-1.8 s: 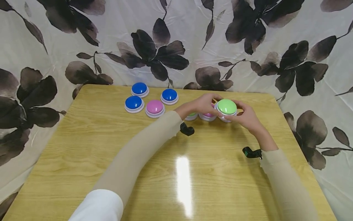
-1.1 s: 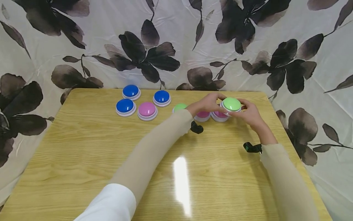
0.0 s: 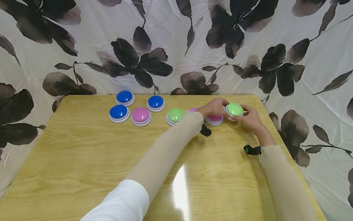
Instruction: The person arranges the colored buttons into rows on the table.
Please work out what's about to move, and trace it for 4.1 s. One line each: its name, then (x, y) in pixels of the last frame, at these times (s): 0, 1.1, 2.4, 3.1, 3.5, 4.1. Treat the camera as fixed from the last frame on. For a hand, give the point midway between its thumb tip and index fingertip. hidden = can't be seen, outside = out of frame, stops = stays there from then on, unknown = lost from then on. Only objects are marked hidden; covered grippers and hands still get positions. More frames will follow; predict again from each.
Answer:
green button with white base: (234, 110) (233, 116) (231, 118) stops
left hand: (224, 110) (224, 115) (204, 110) (166, 119) (147, 127) (130, 117)
right hand: (228, 111) (228, 116) (216, 111) (186, 122) (181, 129) (168, 134)

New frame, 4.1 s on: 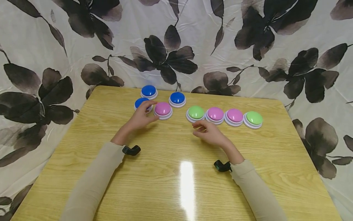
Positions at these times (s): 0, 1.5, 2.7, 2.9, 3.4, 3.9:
pink button with white base: (163, 110) (163, 112) (166, 114) (171, 117) (180, 125) (188, 128)
left hand: (153, 110) (157, 112) (160, 114) (164, 116) (173, 124) (181, 128)
right hand: (188, 129) (167, 114) (165, 116) (169, 118) (179, 126) (186, 129)

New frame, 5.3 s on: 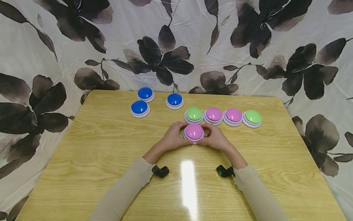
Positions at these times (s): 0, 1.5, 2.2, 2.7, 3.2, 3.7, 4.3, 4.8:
left hand: (186, 133) (186, 132) (181, 128) (141, 114) (126, 110) (128, 110) (133, 108) (134, 109)
right hand: (191, 134) (192, 134) (195, 130) (191, 130) (197, 131) (194, 136) (186, 140) (178, 137)

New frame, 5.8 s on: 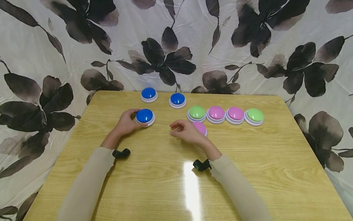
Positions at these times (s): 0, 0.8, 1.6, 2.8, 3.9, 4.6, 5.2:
blue button with white base: (145, 117) (147, 127) (157, 128) (192, 125) (217, 126) (220, 128) (218, 130)
left hand: (140, 117) (142, 127) (153, 128) (184, 124) (209, 126) (213, 128) (211, 131)
right hand: (166, 130) (154, 128) (158, 128) (190, 124) (214, 127) (217, 129) (216, 131)

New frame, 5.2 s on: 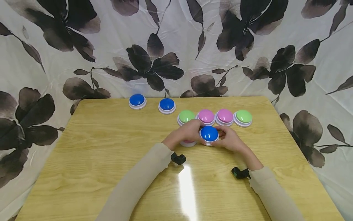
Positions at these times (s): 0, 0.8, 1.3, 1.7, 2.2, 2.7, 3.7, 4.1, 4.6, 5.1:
left hand: (202, 135) (202, 135) (201, 136) (201, 135) (201, 134) (200, 129) (160, 121) (154, 113) (157, 107) (161, 106)
right hand: (207, 135) (206, 135) (205, 136) (206, 136) (206, 135) (207, 134) (192, 128) (183, 130) (182, 133) (180, 131)

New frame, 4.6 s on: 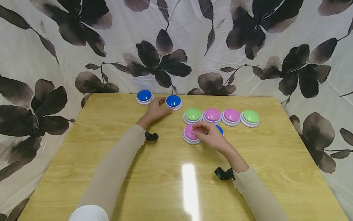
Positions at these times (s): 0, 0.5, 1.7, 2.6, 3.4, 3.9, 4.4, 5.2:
blue button with white base: (173, 102) (173, 102) (163, 108) (159, 126) (190, 130) (205, 131) (222, 130) (236, 130)
left hand: (164, 103) (168, 103) (159, 107) (155, 126) (185, 130) (200, 131) (214, 129) (229, 129)
right hand: (187, 129) (185, 128) (169, 115) (163, 123) (188, 130) (203, 130) (220, 130) (233, 130)

